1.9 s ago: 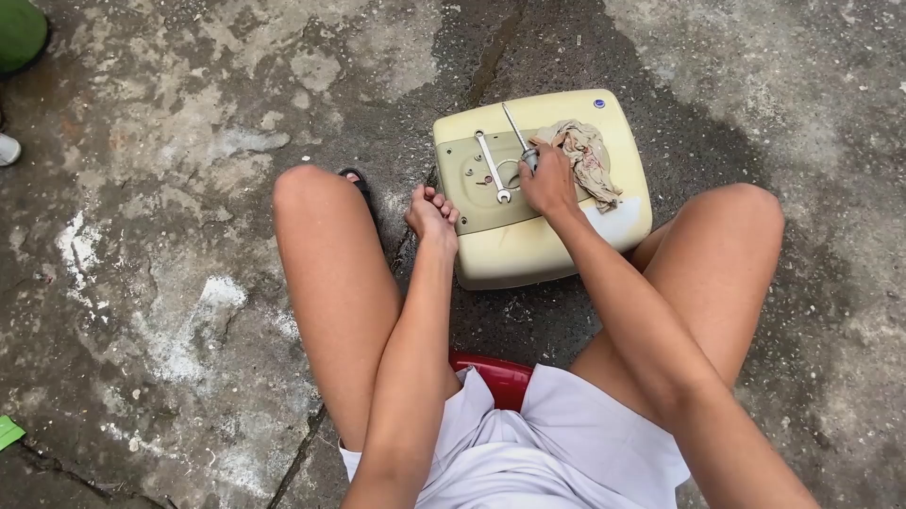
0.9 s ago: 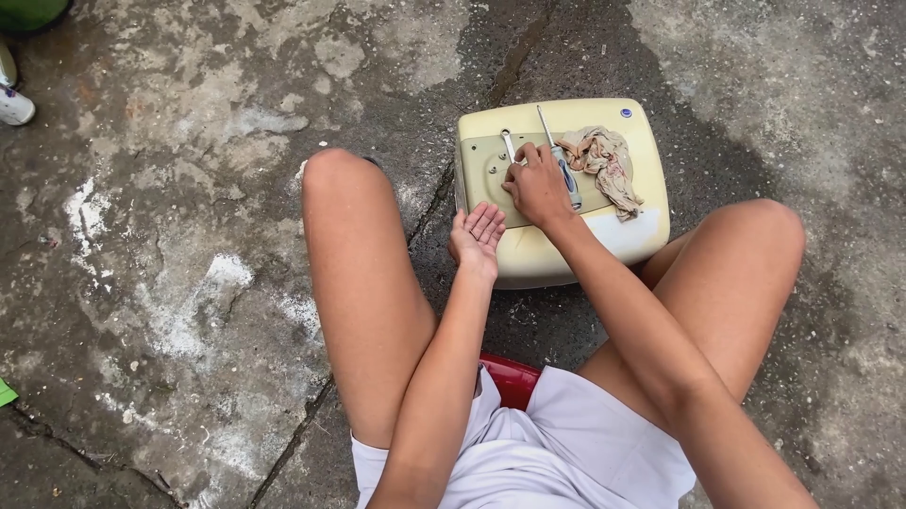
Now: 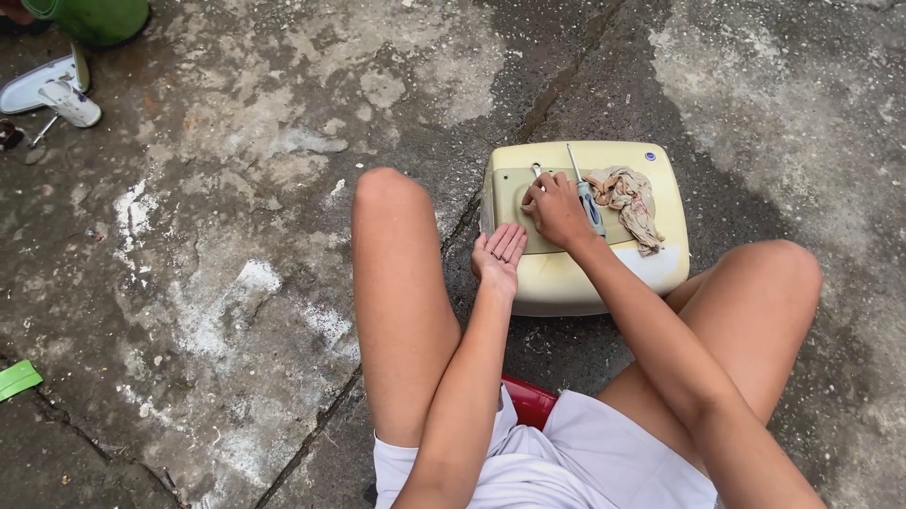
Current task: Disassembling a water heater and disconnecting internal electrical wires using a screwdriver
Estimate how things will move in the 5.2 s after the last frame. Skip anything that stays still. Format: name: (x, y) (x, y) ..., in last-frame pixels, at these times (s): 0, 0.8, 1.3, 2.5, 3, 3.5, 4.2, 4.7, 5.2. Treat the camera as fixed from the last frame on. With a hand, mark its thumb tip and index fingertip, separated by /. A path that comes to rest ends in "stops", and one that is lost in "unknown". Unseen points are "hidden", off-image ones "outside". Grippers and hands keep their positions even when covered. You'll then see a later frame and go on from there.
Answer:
gray and blue handled screwdriver: (585, 192) (585, 192) (585, 192) (551, 183) (548, 189) (636, 183) (665, 189) (693, 141) (758, 125)
silver combination wrench: (539, 178) (539, 178) (539, 178) (539, 178) (536, 179) (638, 167) (657, 181) (685, 135) (753, 114)
stained crumpled rag: (628, 202) (628, 202) (628, 202) (628, 202) (628, 202) (602, 191) (619, 186) (640, 162) (687, 146)
left hand: (484, 232)/(508, 224) (465, 231)/(507, 227) (482, 223)/(506, 230) (481, 234)/(502, 244) (486, 238)/(492, 240) (501, 205)/(496, 212) (533, 200)/(511, 221) stops
right hand: (525, 207)/(529, 205) (529, 197)/(533, 196) (535, 191)/(544, 195) (560, 182)/(559, 185) (549, 200)/(555, 193) (609, 169)/(618, 170) (626, 204)/(660, 202) (654, 161)/(678, 167) (705, 138)/(729, 155)

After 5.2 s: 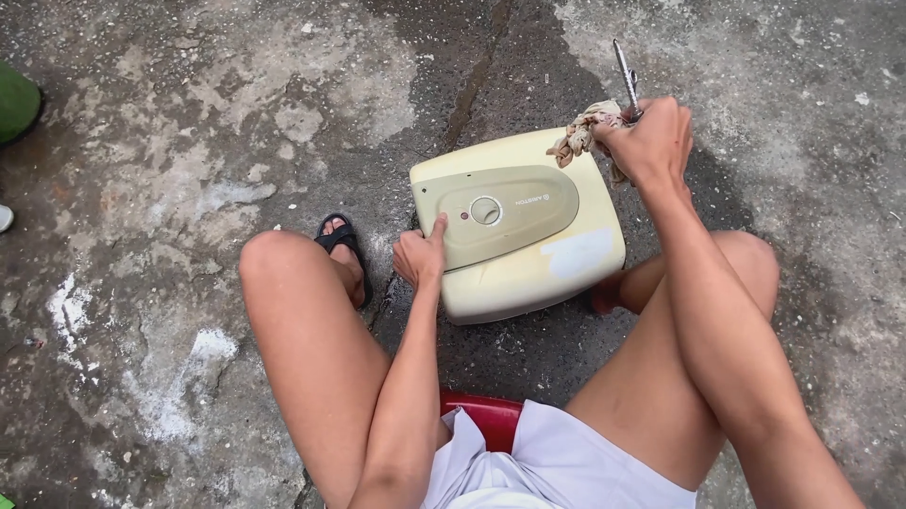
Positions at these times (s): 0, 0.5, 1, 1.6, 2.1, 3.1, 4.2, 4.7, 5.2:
beige oval cover panel with dial: (495, 213) (494, 210) (461, 187) (471, 172) (503, 128) (552, 97) (552, 97) (543, 104) (493, 80)
gray and blue handled screwdriver: (634, 110) (648, 110) (677, 103) (691, 111) (692, 119) (694, 100) hidden hidden hidden
silver combination wrench: (633, 95) (650, 90) hidden hidden hidden (702, 72) hidden hidden hidden
stained crumpled rag: (586, 134) (598, 131) (622, 118) (637, 128) (639, 128) (633, 88) hidden hidden hidden
left hand: (446, 217)/(435, 241) (443, 212)/(432, 245) (413, 210)/(411, 250) (393, 191)/(406, 197) (502, 177)/(472, 126) (419, 113)/(413, 149) (509, 89)/(496, 97) (505, 110)/(501, 118) (458, 106)/(449, 116)
right hand: (595, 127)/(621, 140) (609, 125)/(631, 125) (628, 110)/(666, 108) (642, 110)/(686, 112) (641, 118)/(658, 129) (654, 100)/(665, 104) unknown

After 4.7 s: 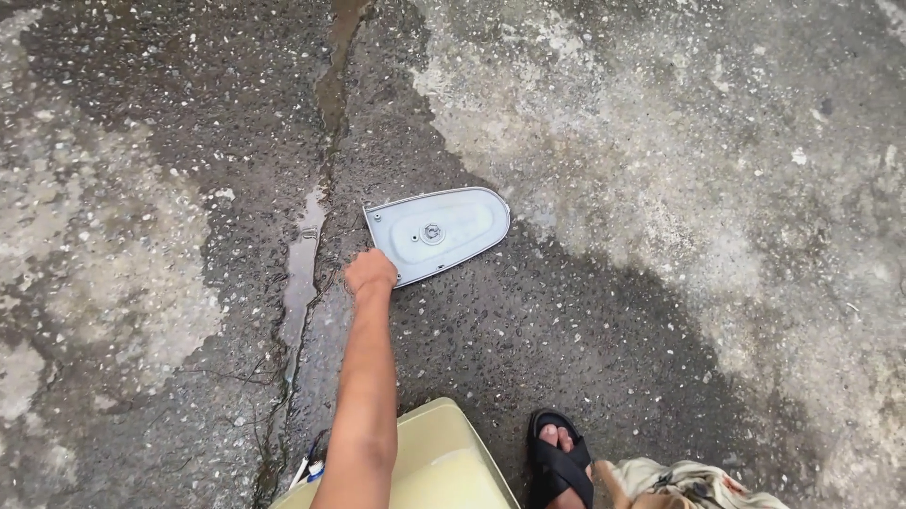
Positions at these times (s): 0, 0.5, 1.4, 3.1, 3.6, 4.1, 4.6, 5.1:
beige oval cover panel with dial: (436, 233) (352, 243) outside outside stops
left hand: (384, 261)/(381, 267) (307, 295)/(300, 303) outside outside outside outside outside outside

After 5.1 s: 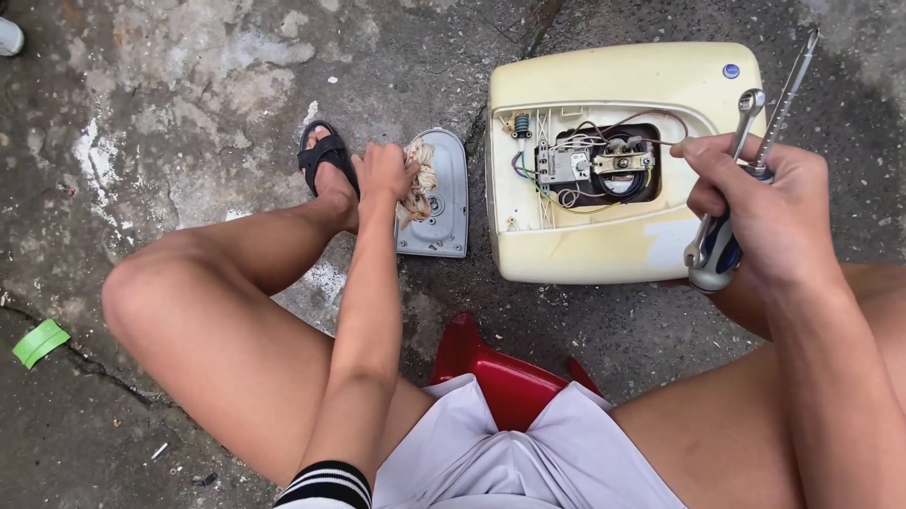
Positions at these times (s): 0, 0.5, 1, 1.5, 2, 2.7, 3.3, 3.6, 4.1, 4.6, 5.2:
gray and blue handled screwdriver: (755, 173) (711, 184) (651, 217) (661, 190) (636, 184) (584, 193) (562, 187) (559, 183) (556, 177) (552, 184) (548, 172)
silver combination wrench: (726, 173) (683, 177) (605, 214) (434, 216) (437, 195) hidden hidden hidden (438, 166) stops
stained crumpled rag: (416, 181) (406, 132) stops
left hand: (418, 166)/(399, 170) (535, 77)/(534, 69) (599, 220)/(603, 222) (431, 224)/(438, 223) (440, 214)/(434, 221) (509, 234)/(513, 209) (419, 129)/(439, 115) (447, 151)/(471, 136) (572, 185)/(560, 154) (563, 203)/(563, 168) (523, 170)/(553, 146)
right hand: (691, 146)/(686, 151) (675, 137)/(646, 159) (642, 145)/(605, 169) (681, 143)/(647, 149) (642, 139)/(610, 142) (586, 155)/(563, 169) (545, 159)/(534, 174) (540, 158)/(533, 171) (543, 158)/(536, 168) (540, 161)/(533, 174) (540, 154)/(526, 159)

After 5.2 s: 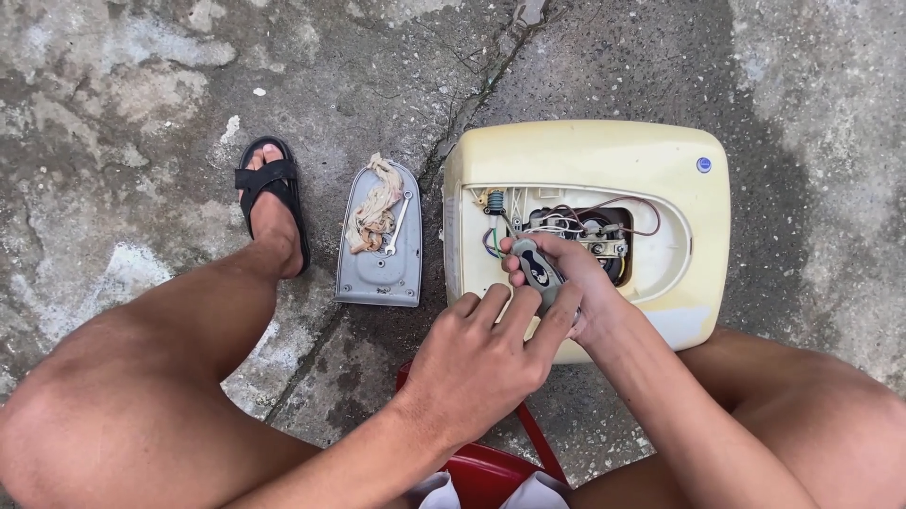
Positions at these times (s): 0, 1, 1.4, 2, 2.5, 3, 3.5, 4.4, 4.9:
gray and blue handled screwdriver: (531, 260) (526, 261) (545, 281) (552, 252) (569, 265) (547, 259) (564, 255) (537, 240) (533, 242)
left hand: (527, 307)/(566, 289) (543, 325)/(564, 293) (560, 309)/(543, 252) (573, 292)/(557, 238) (579, 305)/(572, 253) (443, 243)/(455, 234) (449, 248)/(440, 237) (461, 275)/(450, 254) (441, 271)/(440, 263)
right hand: (522, 238)/(508, 244) (545, 219)/(522, 232) (582, 276)/(579, 221) (565, 271)/(565, 233) (549, 259)/(567, 238) (514, 269)/(536, 232) (535, 240)/(592, 225) (508, 239)/(555, 236) (563, 274)/(531, 247)

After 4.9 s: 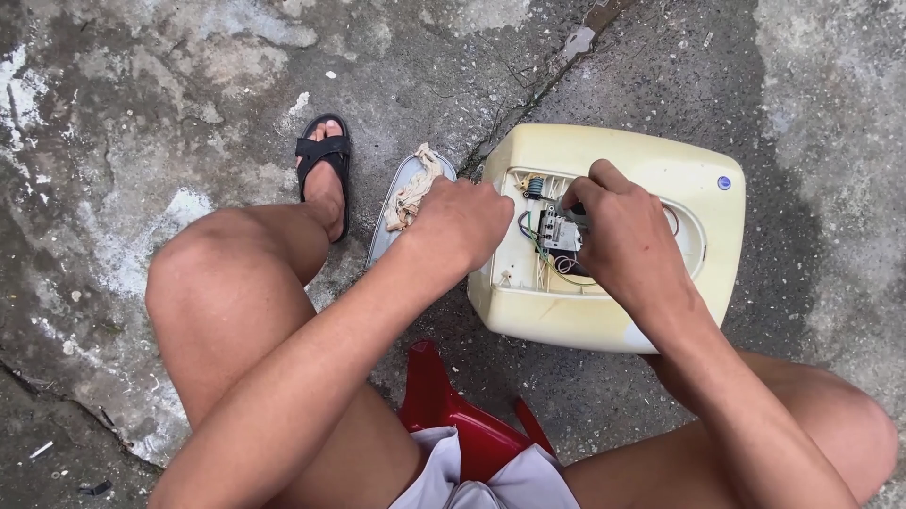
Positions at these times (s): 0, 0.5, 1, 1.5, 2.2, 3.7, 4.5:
gray and blue handled screwdriver: (573, 209) (555, 212) (568, 211) (569, 216) (563, 213) (582, 219) (588, 215)
left hand: (486, 231)/(485, 227) (494, 228)/(491, 220) (493, 236)/(482, 221) (496, 239)/(485, 223) (481, 237)/(490, 238) (496, 254)/(484, 234) (502, 252)/(480, 239)
right hand: (595, 238)/(571, 213) (552, 228)/(546, 198) (565, 188)/(604, 209) (580, 235)/(575, 206) (595, 237)/(569, 205) (553, 208)/(590, 185) (580, 194)/(618, 214)

